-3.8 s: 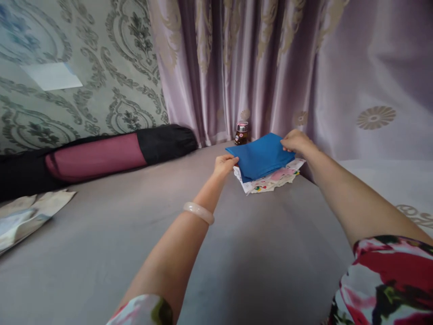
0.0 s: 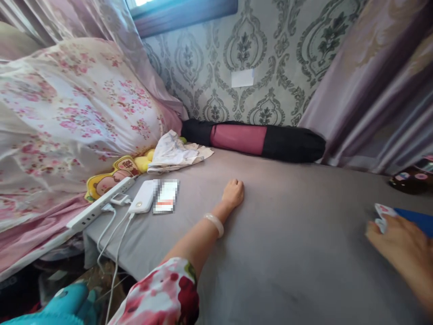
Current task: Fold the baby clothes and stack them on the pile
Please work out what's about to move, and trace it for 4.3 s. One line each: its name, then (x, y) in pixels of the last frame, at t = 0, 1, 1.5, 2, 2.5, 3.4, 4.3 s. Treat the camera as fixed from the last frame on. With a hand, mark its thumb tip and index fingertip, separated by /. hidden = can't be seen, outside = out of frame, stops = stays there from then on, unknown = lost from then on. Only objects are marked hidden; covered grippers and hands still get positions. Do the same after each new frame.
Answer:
white baby shirt with blue trim and ties: (173, 155) (173, 155) (177, 154) (184, 152) (224, 168) (258, 191) (270, 199)
left hand: (242, 187)/(243, 187) (173, 167)/(175, 167) (168, 167)/(170, 166) (189, 149)/(188, 145) (227, 156)/(228, 151) (254, 173)/(254, 171) (275, 198)/(282, 195)
right hand: (374, 222)/(388, 200) (283, 217)/(286, 207) (283, 217)/(285, 207) (283, 217)/(285, 207) (284, 217)/(285, 208) (308, 181)/(303, 187) (340, 191)/(332, 179)

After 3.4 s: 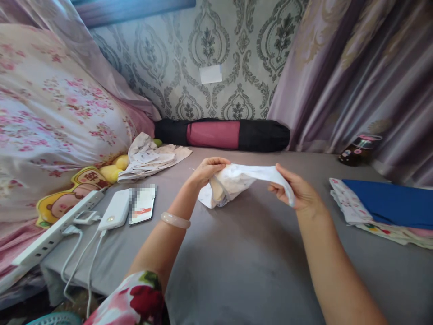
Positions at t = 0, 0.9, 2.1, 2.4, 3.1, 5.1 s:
white baby shirt with blue trim and ties: (231, 182) (245, 188) (246, 185) (247, 187) (249, 192) (250, 174)
left hand: (228, 167)/(229, 164) (250, 186)/(256, 183) (235, 184)/(234, 180) (241, 197)/(241, 188) (227, 173)/(227, 176) (225, 135)/(222, 137)
right hand: (274, 167)/(271, 173) (302, 172)/(294, 162) (270, 177)/(269, 180) (270, 177)/(269, 181) (271, 182)/(267, 183) (286, 140)/(287, 143)

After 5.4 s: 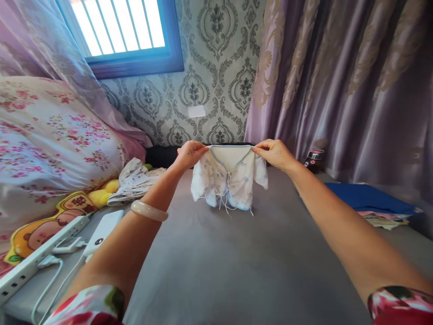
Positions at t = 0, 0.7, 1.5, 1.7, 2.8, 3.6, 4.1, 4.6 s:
white baby shirt with blue trim and ties: (229, 178) (227, 211) (229, 241) (229, 238) (227, 210) stops
left hand: (208, 148)/(208, 153) (199, 158)/(198, 164) (216, 200)/(215, 201) (216, 197)/(215, 198) (211, 182)/(206, 189) (189, 191)/(183, 193) (178, 189)/(177, 189) (197, 195)/(199, 191)
right hand: (252, 148)/(253, 151) (253, 160)/(254, 165) (238, 201)/(239, 203) (238, 198)/(238, 199) (237, 182)/(242, 188) (259, 189)/(267, 193) (275, 192)/(275, 193) (258, 196)/(256, 191)

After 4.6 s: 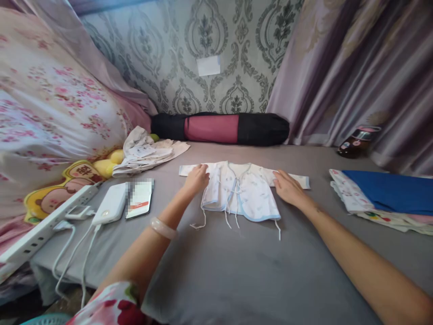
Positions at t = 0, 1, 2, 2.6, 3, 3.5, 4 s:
left hand: (206, 174)/(208, 169) (215, 196)/(216, 191) (204, 207)/(207, 195) (198, 206)/(201, 195) (222, 200)/(223, 201) (219, 203)/(222, 202) (225, 200)/(226, 202)
right hand: (277, 180)/(275, 173) (276, 202)/(272, 188) (276, 214)/(275, 206) (279, 219)/(276, 210) (257, 207)/(252, 209) (245, 210)/(244, 208) (247, 190)/(249, 188)

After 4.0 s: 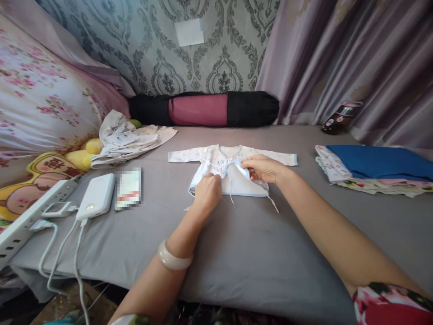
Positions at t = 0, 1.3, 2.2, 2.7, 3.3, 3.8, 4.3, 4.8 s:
left hand: (219, 181)/(220, 184) (229, 182)/(230, 172) (213, 176)/(215, 168) (224, 182)/(214, 170) (227, 176)/(223, 164) (234, 183)/(229, 170) (233, 183)/(229, 171) (229, 181)/(224, 171)
right hand: (241, 170)/(242, 167) (261, 181)/(264, 176) (231, 154)/(230, 157) (231, 154)/(229, 154) (220, 144)/(216, 146) (220, 144)/(215, 144) (234, 148)/(234, 149) (236, 146)/(233, 149)

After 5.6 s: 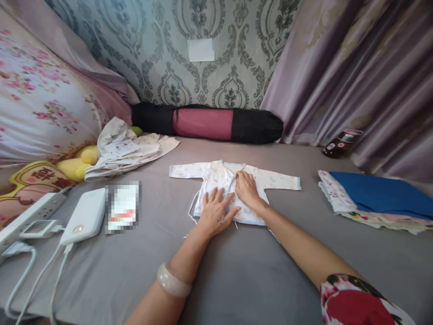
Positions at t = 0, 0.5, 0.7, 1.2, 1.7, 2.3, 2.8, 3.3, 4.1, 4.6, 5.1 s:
left hand: (237, 208)/(234, 195) (237, 212)/(232, 195) (237, 213)/(232, 195) (233, 209)/(230, 195) (213, 193)/(214, 187) (190, 198)/(190, 200) (187, 199)/(189, 201) (186, 180)/(185, 181) (209, 250)/(212, 238) unknown
right hand: (238, 180)/(235, 175) (240, 191)/(239, 180) (239, 175)/(242, 167) (237, 177)/(241, 169) (240, 229)/(236, 210) (216, 208)/(219, 191) (197, 205)/(200, 189) (193, 208)/(199, 189) (219, 190)/(215, 193) (267, 170)/(268, 168) unknown

